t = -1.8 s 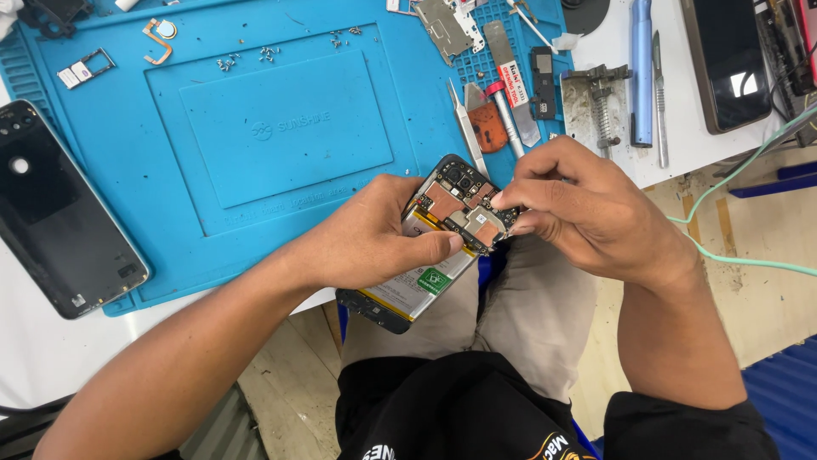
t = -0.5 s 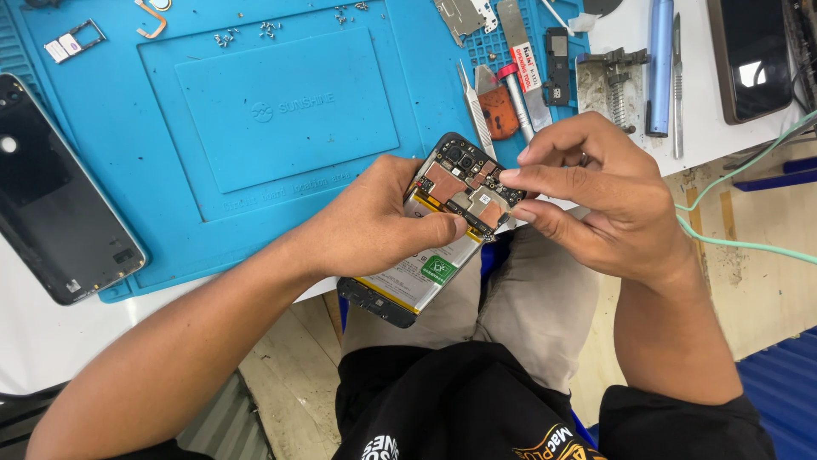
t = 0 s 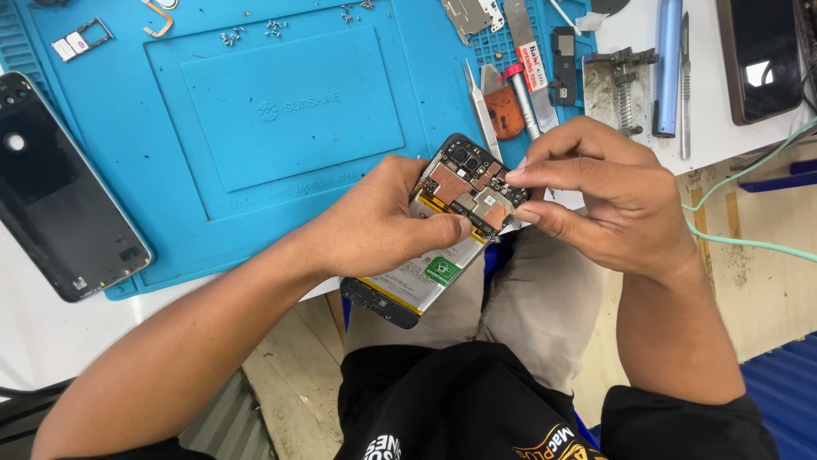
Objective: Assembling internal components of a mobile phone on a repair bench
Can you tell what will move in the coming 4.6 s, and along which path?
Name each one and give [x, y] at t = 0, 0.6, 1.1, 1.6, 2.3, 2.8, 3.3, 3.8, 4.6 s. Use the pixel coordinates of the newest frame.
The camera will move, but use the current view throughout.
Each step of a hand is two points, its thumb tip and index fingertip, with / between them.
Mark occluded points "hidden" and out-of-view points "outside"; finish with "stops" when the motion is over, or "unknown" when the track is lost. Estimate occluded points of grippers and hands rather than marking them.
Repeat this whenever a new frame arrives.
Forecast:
opened smartphone with exposed battery and circuit board: [435, 233] [434, 236] [431, 242] [432, 240] [437, 232] [438, 214] [436, 216] [434, 217] [422, 225]
left hand: [467, 223]/[476, 223] [453, 172]/[476, 230] [452, 176]/[422, 224] [450, 171]/[471, 219] [449, 161]/[449, 217] [439, 192]/[462, 191] [446, 190]/[459, 195] [444, 190]/[456, 199] [451, 207]/[442, 223]
right hand: [519, 211]/[512, 173] [529, 217]/[514, 183] [530, 224]/[512, 193] [517, 218]/[511, 188] [516, 194]/[497, 165] [510, 163]/[493, 142] [502, 169]/[488, 143] [500, 170]/[491, 136] [481, 174]/[467, 151]

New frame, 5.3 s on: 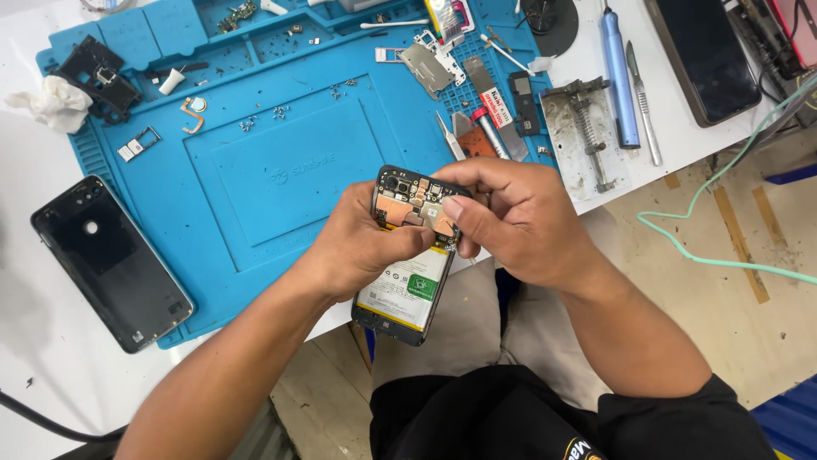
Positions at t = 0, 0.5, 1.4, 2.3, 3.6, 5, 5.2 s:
opened smartphone with exposed battery and circuit board: [408, 254] [406, 250] [410, 243] [411, 237] [416, 233] [401, 223] [401, 223]
left hand: [432, 234]/[422, 235] [431, 225]/[423, 216] [433, 216]/[419, 207] [432, 213]/[425, 203] [431, 213]/[431, 199] [413, 194]/[414, 182] [414, 193]/[414, 181]
right hand: [449, 205]/[434, 187] [444, 195]/[426, 176] [453, 233]/[433, 205] [458, 219]/[432, 201] [446, 216]/[443, 210] [435, 201]/[421, 190] [433, 200]/[418, 184]

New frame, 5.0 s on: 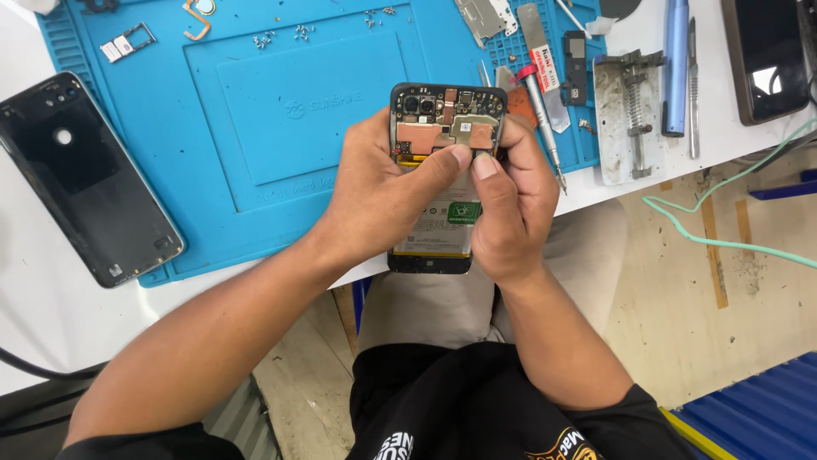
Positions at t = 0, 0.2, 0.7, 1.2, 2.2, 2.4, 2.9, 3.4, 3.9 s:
left hand: [461, 146]/[461, 134] [462, 146]/[461, 132] [437, 159]/[436, 149] [446, 163]/[447, 148] [449, 157]/[441, 137] [452, 159]/[444, 139] [455, 159]/[452, 146] [454, 163]/[452, 151] [452, 162]/[452, 154]
right hand: [488, 157]/[469, 144] [487, 156]/[467, 137] [517, 164]/[484, 152] [516, 165]/[485, 150] [501, 181]/[474, 127] [505, 183]/[477, 133] [498, 178]/[478, 131] [495, 179]/[474, 135] [496, 181]/[477, 139]

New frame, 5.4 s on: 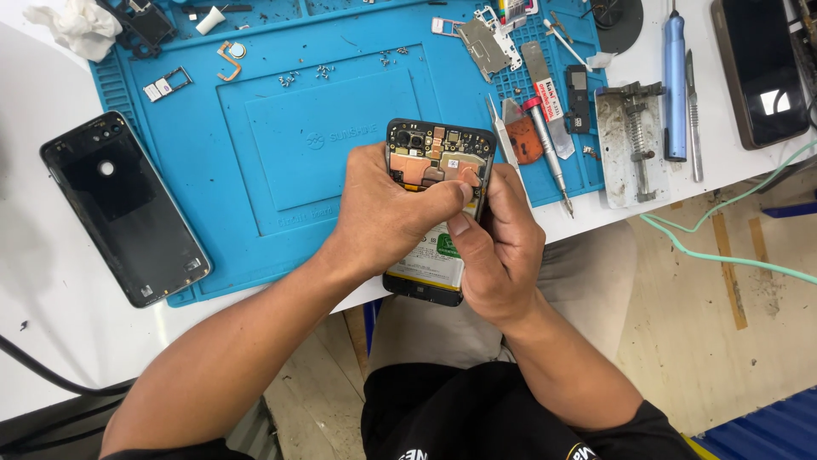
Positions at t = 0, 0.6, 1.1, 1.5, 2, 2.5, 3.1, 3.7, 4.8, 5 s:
left hand: [464, 184]/[454, 193] [480, 192]/[475, 188] [484, 195]/[476, 189] [491, 198]/[480, 186] [490, 194]/[480, 180] [486, 193]/[474, 182] stops
right hand: [458, 207]/[452, 173] [494, 198]/[472, 195] [501, 197]/[493, 213] [502, 191]/[505, 223] [501, 183]/[508, 224] [502, 183]/[512, 228] [496, 181]/[511, 227] [507, 174]/[511, 216] [510, 173]/[511, 206] [510, 170]/[510, 204]

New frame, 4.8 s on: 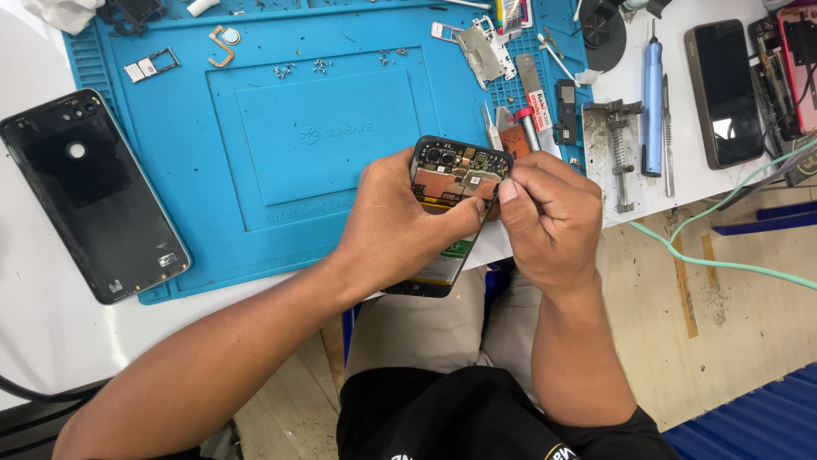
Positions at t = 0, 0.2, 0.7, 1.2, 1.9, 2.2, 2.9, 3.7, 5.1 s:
left hand: [494, 196]/[473, 184] [494, 193]/[473, 181] [490, 197]/[471, 187] [491, 199]/[469, 189] [490, 198]/[470, 189] [492, 199]/[471, 190] [491, 200]/[469, 190] [487, 203]/[466, 194] [495, 210]/[470, 201]
right hand: [510, 176]/[507, 210] [510, 173]/[507, 207] [516, 181]/[508, 208] [542, 167]/[542, 151] [509, 178]/[507, 164] [506, 178]/[505, 165] [507, 182]/[502, 167] [510, 183]/[506, 154] [508, 187]/[512, 161]

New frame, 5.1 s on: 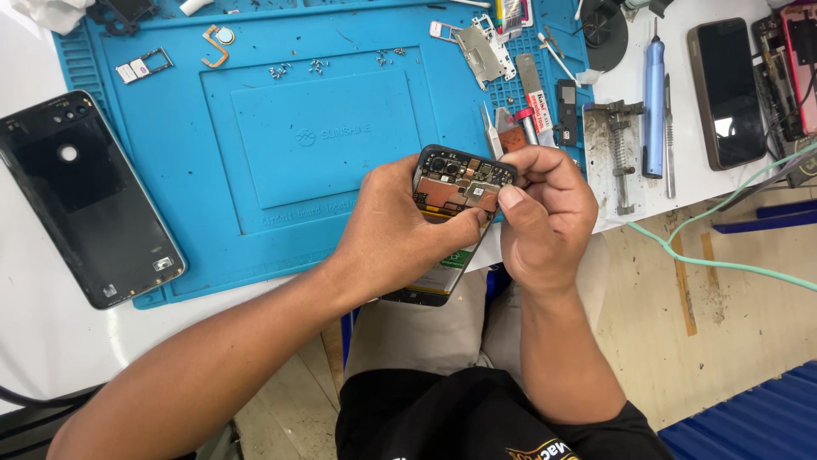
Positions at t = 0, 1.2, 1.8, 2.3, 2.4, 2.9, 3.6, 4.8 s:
opened smartphone with exposed battery and circuit board: [444, 226] [442, 229] [430, 199] [432, 200] [429, 199] [437, 199] [448, 203] [418, 280]
left hand: [494, 211]/[470, 201] [490, 218]/[468, 206] [468, 166]/[454, 158] [443, 132]/[456, 148] [438, 130]/[456, 144] [410, 119]/[451, 123] [427, 115]/[428, 150] [378, 139]/[409, 165]
right hand: [508, 187]/[512, 161] [500, 191]/[505, 168] [453, 232]/[459, 170] [441, 242]/[446, 191] [442, 243]/[447, 190] [451, 237]/[452, 185] [463, 236]/[461, 188] [432, 271]/[385, 248]

